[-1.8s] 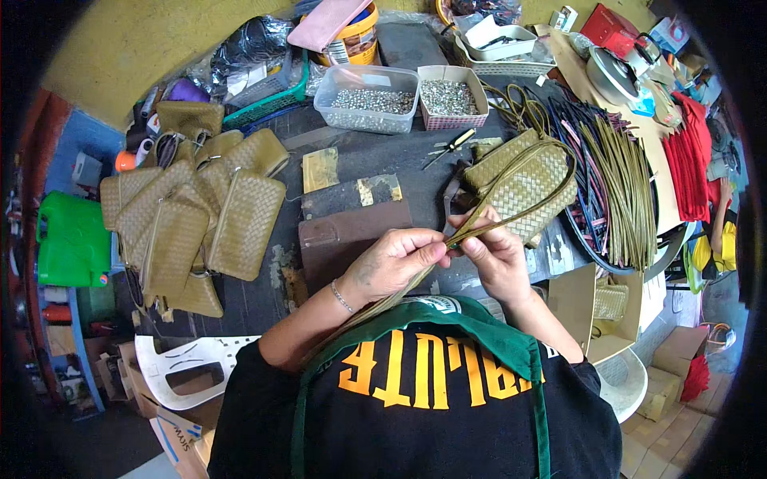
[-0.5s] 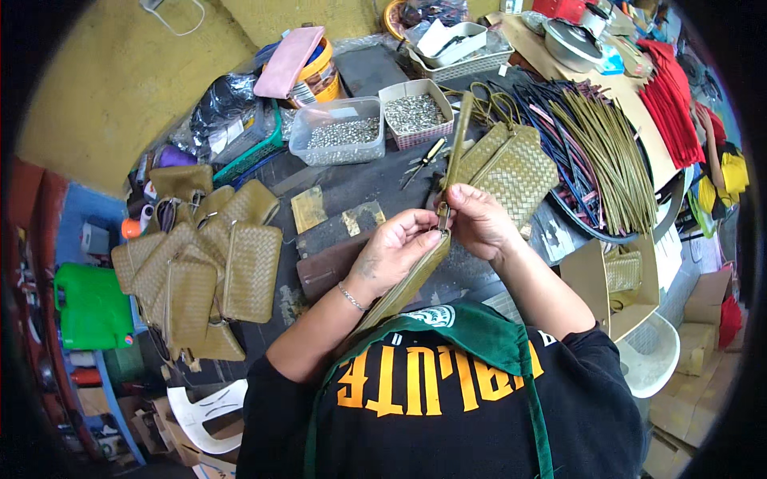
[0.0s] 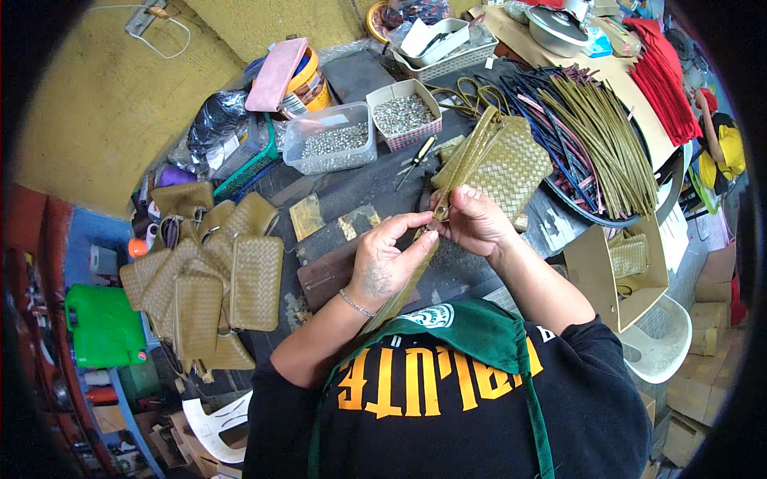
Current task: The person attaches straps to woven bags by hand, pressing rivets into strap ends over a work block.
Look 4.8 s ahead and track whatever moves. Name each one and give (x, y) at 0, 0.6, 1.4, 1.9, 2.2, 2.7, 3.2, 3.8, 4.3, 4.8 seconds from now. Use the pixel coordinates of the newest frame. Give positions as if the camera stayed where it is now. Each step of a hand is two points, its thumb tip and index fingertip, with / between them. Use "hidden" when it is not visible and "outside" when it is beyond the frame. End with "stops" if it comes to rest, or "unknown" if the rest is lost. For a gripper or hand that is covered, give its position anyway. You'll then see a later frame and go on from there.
olive woven zip pouch: (395, 299) (395, 306) (403, 297) (404, 299) (400, 300) (399, 302) (398, 305) (402, 309) (582, 226) (484, 192)
olive wrist strap: (470, 158) (485, 162) (498, 166) (495, 164) (496, 174) (493, 170) (500, 177) (522, 169) (640, 72) (478, 105)
olive woven zip pouch: (255, 283) (255, 283) (255, 283) (255, 283) (255, 283) (255, 283) (255, 283) (255, 283) (255, 283) (248, 260)
left hand: (433, 237)/(431, 218) (433, 239)/(428, 221) (428, 233)/(423, 224) (426, 232)/(422, 221) (425, 232)/(422, 216) (424, 233)/(425, 219) (430, 238)/(425, 222) (447, 250)/(433, 215) (306, 264)/(302, 253) (255, 281)/(242, 279)
right hand: (455, 187)/(446, 195) (458, 206)/(449, 191) (443, 223)/(441, 191) (446, 219)/(439, 180) (448, 217)/(438, 186) (442, 223)/(439, 187) (457, 226)/(448, 172) (464, 223)/(471, 185) (607, 131)/(602, 70) (491, 152)/(491, 123)

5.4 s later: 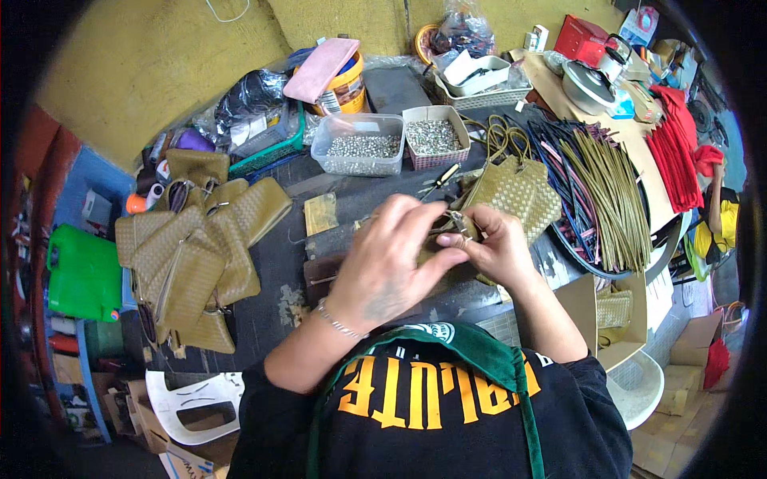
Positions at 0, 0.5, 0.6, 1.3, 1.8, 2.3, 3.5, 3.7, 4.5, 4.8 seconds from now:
olive woven zip pouch: (437, 249) (441, 279) (438, 290) (394, 276) (473, 220) (376, 267) (470, 315) (506, 299) (518, 304) (512, 303)
olive wrist strap: hidden hidden hidden hidden hidden hidden hidden hidden (627, 202) (590, 228)
left hand: (450, 256)/(437, 214) (480, 238)/(470, 224) (486, 251)/(473, 231) (479, 237)/(464, 238) (372, 180)/(361, 189) (384, 150)/(395, 169) (515, 287)/(514, 293) (544, 276)/(542, 286) (552, 280)/(556, 262) (545, 273)/(544, 283)
right hand: (445, 241)/(458, 228) (464, 252)/(474, 234) (471, 254)/(476, 233) (467, 256)/(485, 242) (535, 235)/(545, 220) (401, 342)/(398, 321) (524, 266)/(527, 268) (579, 231)/(580, 229) (599, 227)/(597, 221) (596, 220)/(595, 216)

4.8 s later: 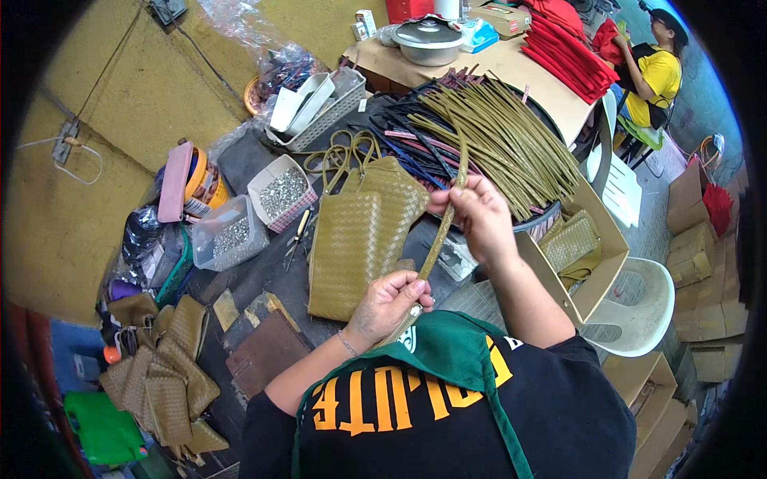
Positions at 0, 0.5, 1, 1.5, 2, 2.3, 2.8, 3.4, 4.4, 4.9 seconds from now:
olive woven zip pouch: (399, 328) (397, 328) (394, 329) (393, 322) (385, 328) (377, 333) (371, 339) (373, 341) (278, 416) (311, 433)
olive wrist strap: (453, 204) (473, 186) (481, 180) (477, 198) (506, 178) (493, 159) (454, 203) (444, 186) (204, 350) (226, 350)
left hand: (419, 283)/(428, 291) (415, 290)/(423, 295) (409, 293)/(411, 274) (377, 278)/(381, 269) (392, 272)/(405, 272) (409, 300)/(402, 285) (394, 297)/(396, 290) (398, 292)/(396, 287) (245, 393)/(252, 390) (246, 365)/(249, 360)
right hand: (456, 190)/(455, 185) (484, 166)/(487, 153) (490, 165)/(486, 150) (546, 143)/(552, 132) (588, 185)/(590, 188) (506, 221)/(493, 211) (422, 249)/(425, 240) (407, 264)/(411, 242) (299, 192)/(297, 187) (297, 183)/(302, 177)

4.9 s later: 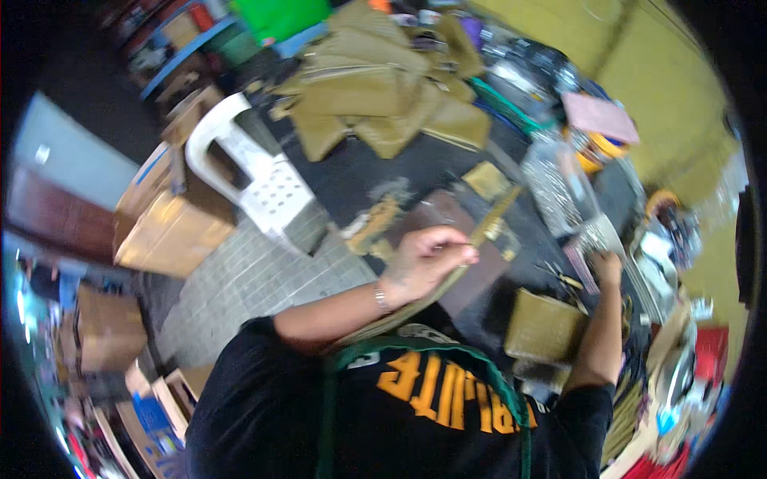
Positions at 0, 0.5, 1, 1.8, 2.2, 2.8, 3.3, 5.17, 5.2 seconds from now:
olive woven zip pouch: (389, 321) (346, 277) (326, 248) (338, 251) (334, 262) (339, 243) (363, 219) (377, 212) (376, 211)
olive wrist strap: (485, 225) (463, 195) (431, 143) (454, 181) (467, 229) (487, 235) (469, 296) (488, 293) (485, 295)
left hand: (472, 252)/(474, 252) (436, 221)/(438, 224) (400, 195)/(399, 190) (413, 225)/(411, 216) (400, 281)/(398, 270) (413, 239)/(411, 231) (399, 257)/(406, 247) (417, 272)/(424, 262) (420, 271)/(426, 260)
right hand: (594, 254)/(597, 257) (615, 254)/(614, 253) (420, 206)/(421, 198) (427, 227)/(440, 213) (488, 191)/(494, 175) (475, 217)/(475, 210) (429, 259)/(445, 253) (578, 226)/(579, 227) (578, 227)/(580, 228)

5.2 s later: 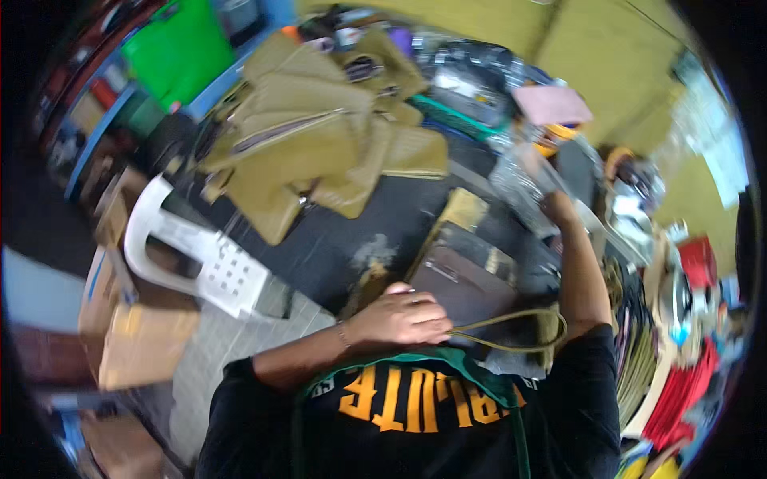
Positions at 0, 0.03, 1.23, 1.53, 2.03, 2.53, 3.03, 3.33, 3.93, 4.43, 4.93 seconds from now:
olive woven zip pouch: (372, 293) (369, 292) (410, 296) (422, 309) (423, 312) (426, 313) (416, 335) (428, 334) (421, 331) (442, 345) (580, 334)
olive wrist strap: (515, 329) (511, 332) (508, 353) (499, 387) (498, 390) (500, 392) (528, 348) (524, 322) (517, 299) (545, 314) (660, 335)
left hand: (439, 336)/(444, 326) (441, 334)/(445, 324) (434, 339)/(445, 329) (437, 351)/(445, 345) (436, 356)/(449, 347) (439, 353)/(447, 349) (441, 348)/(447, 335) (445, 344)/(452, 303) (449, 332)/(458, 299) (450, 315)/(444, 320) (494, 194)/(495, 172)
right hand: (541, 205)/(542, 205) (541, 204)/(542, 205) (505, 269)/(497, 265) (459, 347)/(456, 342) (460, 353)/(456, 347) (462, 359)/(458, 351) (452, 351)/(454, 336) (451, 333)/(452, 323) (450, 323)/(455, 310) (449, 325)/(461, 295) (665, 320)/(656, 310)

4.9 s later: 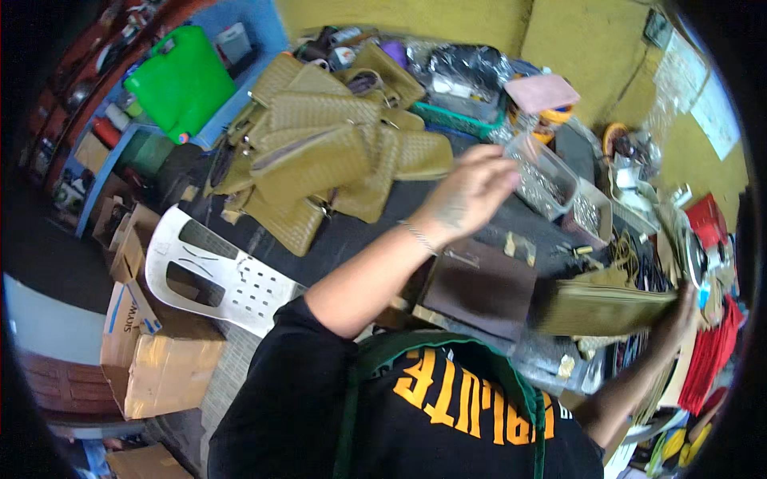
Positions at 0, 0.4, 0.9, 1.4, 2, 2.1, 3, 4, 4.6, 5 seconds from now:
olive woven zip pouch: (603, 309) (619, 284) stops
olive wrist strap: (677, 293) (652, 270) (623, 246) stops
olive woven zip pouch: (312, 165) (305, 175) (469, 240) (468, 262) (472, 250) (461, 251) (410, 257) (422, 327) (441, 318) (444, 321)
left hand: (506, 181)/(504, 164) (341, 166)/(331, 148) (495, 255)/(496, 212) (496, 258)/(511, 240) (426, 208)/(420, 203) (407, 197)/(398, 193) (463, 196)/(460, 190) (464, 312)/(454, 327) (464, 302)/(461, 318) (467, 306)/(478, 309)
right hand: (680, 280)/(670, 274) (641, 266)/(658, 264) (481, 272)/(496, 255) (477, 279)/(491, 280) (502, 282)/(519, 284) (503, 289)/(519, 289) (478, 225)/(485, 201) (649, 304)/(649, 305) (644, 368)/(643, 372) (669, 338)/(667, 333)

